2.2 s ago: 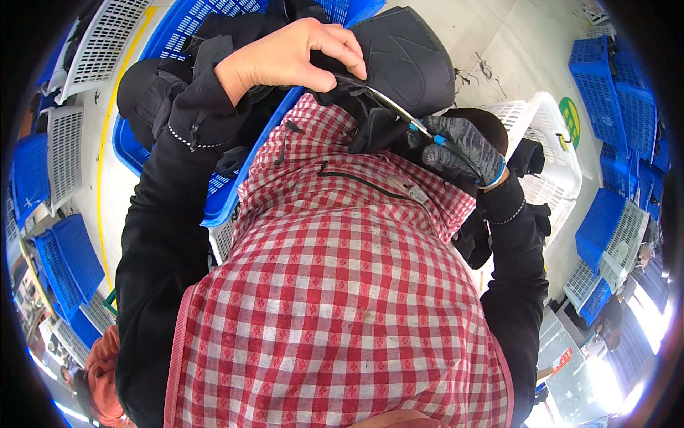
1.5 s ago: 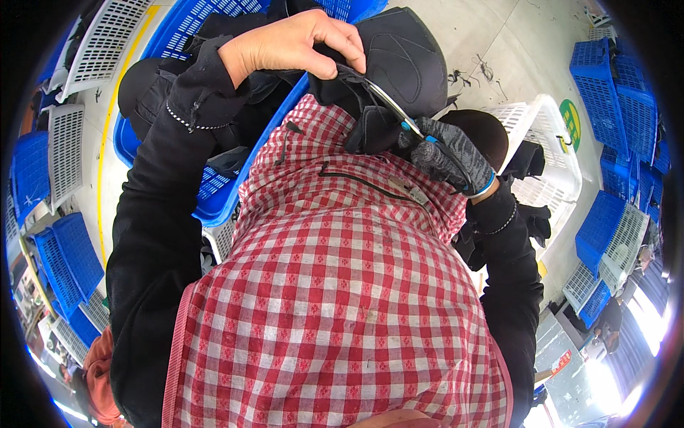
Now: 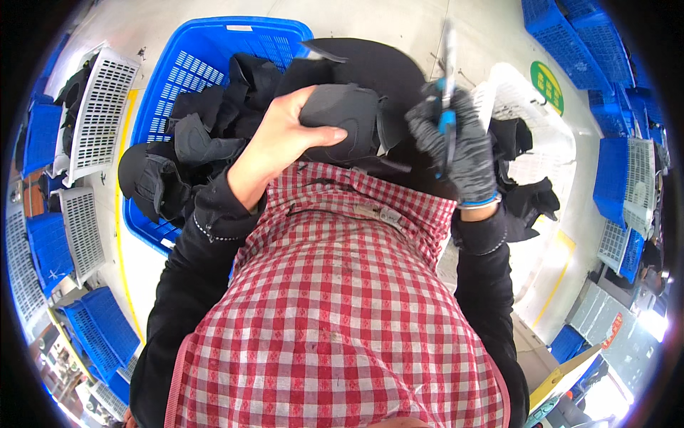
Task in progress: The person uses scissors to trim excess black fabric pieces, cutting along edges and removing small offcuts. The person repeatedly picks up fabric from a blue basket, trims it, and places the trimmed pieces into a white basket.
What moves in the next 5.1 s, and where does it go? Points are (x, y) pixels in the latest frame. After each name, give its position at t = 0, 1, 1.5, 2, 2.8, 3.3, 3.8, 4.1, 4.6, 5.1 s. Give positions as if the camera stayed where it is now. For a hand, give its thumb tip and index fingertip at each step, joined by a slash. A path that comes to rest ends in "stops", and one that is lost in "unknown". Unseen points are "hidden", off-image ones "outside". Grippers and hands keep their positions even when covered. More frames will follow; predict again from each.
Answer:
blue-handled scissors: (448, 107) (393, 156) (387, 158) (388, 157) (410, 168) (407, 166) (425, 175) stops
black fabric shoe upper: (353, 105) (338, 127) (342, 132) (339, 133) (369, 130) (366, 126) (372, 131) (370, 131) (363, 134) (359, 136)
left hand: (349, 136)/(344, 102) (362, 128)/(364, 113) (366, 133)/(367, 119) (370, 136)/(370, 120) (384, 133)/(391, 116) (378, 135)/(387, 116) (380, 149)/(388, 131) (380, 154)/(387, 135) (372, 146)/(379, 123) (372, 149)/(366, 142)
right hand: (410, 114)/(418, 87) (385, 180)/(378, 167) (375, 181)/(374, 159) (375, 181)/(375, 163) (414, 193)/(392, 179) (410, 191)/(391, 181) (425, 204)/(415, 187) (428, 206)/(420, 190) (430, 209)/(426, 175) (432, 199)/(427, 170)

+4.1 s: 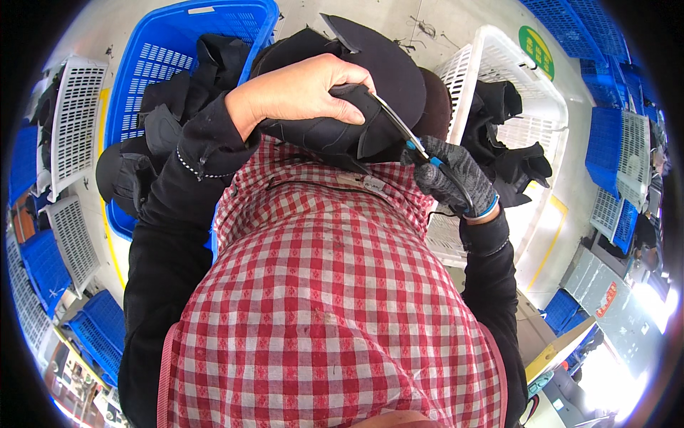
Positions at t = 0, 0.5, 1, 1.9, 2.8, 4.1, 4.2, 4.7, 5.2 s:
blue-handled scissors: (414, 142) (415, 141) (414, 140) (407, 138) (438, 82) (371, 75) (358, 70) (359, 86) (339, 111)
black fabric shoe upper: (347, 98) (339, 102) (335, 104) (334, 105) (266, 103) (277, 107) (269, 105) (290, 100) (286, 109)
left hand: (359, 122)/(366, 102) (349, 114)/(355, 89) (349, 117)/(342, 110) (349, 119)/(340, 114) (186, 47)/(206, 43) (120, 98)/(128, 86) (148, 93)/(140, 73) (297, 98)/(288, 74) (298, 101)/(291, 79)
right hand: (413, 173)/(405, 156) (416, 176)/(409, 141) (417, 165)/(410, 136) (407, 168)/(406, 131) (426, 89)/(417, 85) (332, 111)/(345, 74) (320, 111)/(334, 75) (345, 119)/(339, 95) (339, 131)/(323, 112)

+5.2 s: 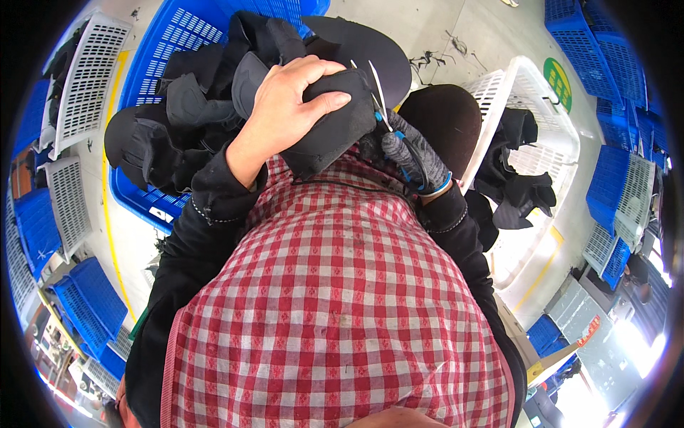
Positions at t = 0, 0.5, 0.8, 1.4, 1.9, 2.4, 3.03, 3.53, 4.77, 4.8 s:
blue-handled scissors: (384, 117) (384, 120) (385, 124) (387, 129) (479, 130) (544, 182) (535, 160) (408, 136) (416, 147) (416, 145)
black fabric shoe upper: (333, 105) (334, 107) (335, 109) (339, 109) (353, 109) (371, 112) (390, 115) (356, 105) (359, 112) (359, 112)
left hand: (348, 99)/(343, 75) (348, 104)/(345, 79) (349, 103)/(344, 77) (355, 109)/(351, 82) (349, 109)/(358, 82) (372, 111)/(368, 76) (398, 112)/(388, 85) (366, 96)/(354, 69) (370, 109)/(356, 84) (370, 109)/(355, 84)
right hand: (383, 137)/(364, 114) (393, 140)/(356, 128) (388, 146)/(363, 120) (376, 148)/(365, 124) (458, 157)/(444, 116) (496, 186)/(487, 143) (504, 176)/(493, 139) (403, 155)/(391, 139) (417, 175)/(405, 157) (417, 174)/(405, 155)

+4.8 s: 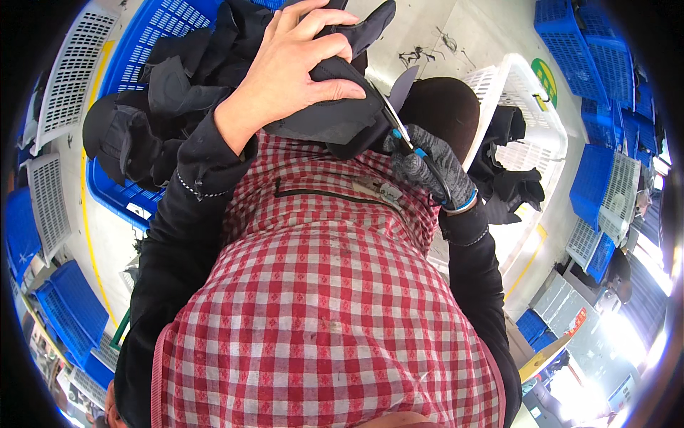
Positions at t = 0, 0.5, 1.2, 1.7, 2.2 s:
blue-handled scissors: (401, 132) (401, 129) (397, 116) (394, 111) (396, 110)
left hand: (352, 91)/(337, 64) (357, 94)/(312, 6) (358, 94)/(313, 7) (359, 93)/(316, 8) (343, 94)/(324, 15)
right hand: (403, 161)/(388, 142) (403, 161)/(391, 139) (387, 148)/(389, 116) (380, 144)/(389, 107) (382, 139)/(390, 107)

